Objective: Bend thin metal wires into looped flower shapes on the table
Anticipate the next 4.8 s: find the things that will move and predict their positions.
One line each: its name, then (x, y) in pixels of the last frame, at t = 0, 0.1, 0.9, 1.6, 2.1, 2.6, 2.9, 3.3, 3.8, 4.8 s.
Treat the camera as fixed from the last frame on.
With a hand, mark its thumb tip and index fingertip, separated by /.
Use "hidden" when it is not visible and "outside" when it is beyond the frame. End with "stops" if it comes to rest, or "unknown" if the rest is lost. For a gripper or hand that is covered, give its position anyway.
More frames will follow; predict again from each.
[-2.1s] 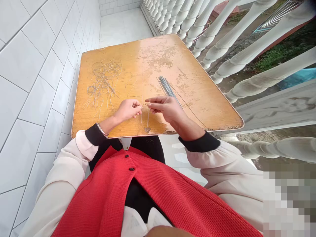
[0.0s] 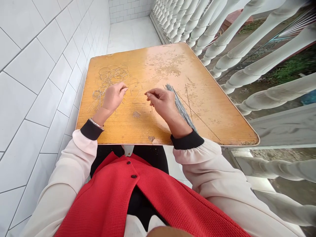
bent thin metal wire: (151, 104) (151, 104) (143, 111) (144, 109) (140, 109) (140, 112) (139, 112) (139, 111) (139, 112) (136, 113)
looped wire flower shape: (131, 86) (132, 86) (131, 91) (133, 90) (136, 92) (132, 87) (132, 88) (133, 88) (133, 88) (133, 92)
left hand: (125, 90)/(126, 93) (125, 90)/(126, 92) (126, 93)/(126, 95) (128, 95)/(128, 96) (132, 96)/(132, 98) (126, 92)/(126, 93) (126, 91)/(126, 93) (128, 93)/(129, 93) (127, 94)/(128, 94) (138, 103)/(138, 102)
right hand: (147, 95)/(145, 97) (147, 94)/(145, 96) (140, 104)/(139, 105) (142, 102)/(142, 101) (139, 100)/(140, 102) (138, 105)/(137, 105) (137, 105)/(136, 106) (136, 104)/(137, 105) (135, 105)/(137, 107) (133, 105)/(134, 110)

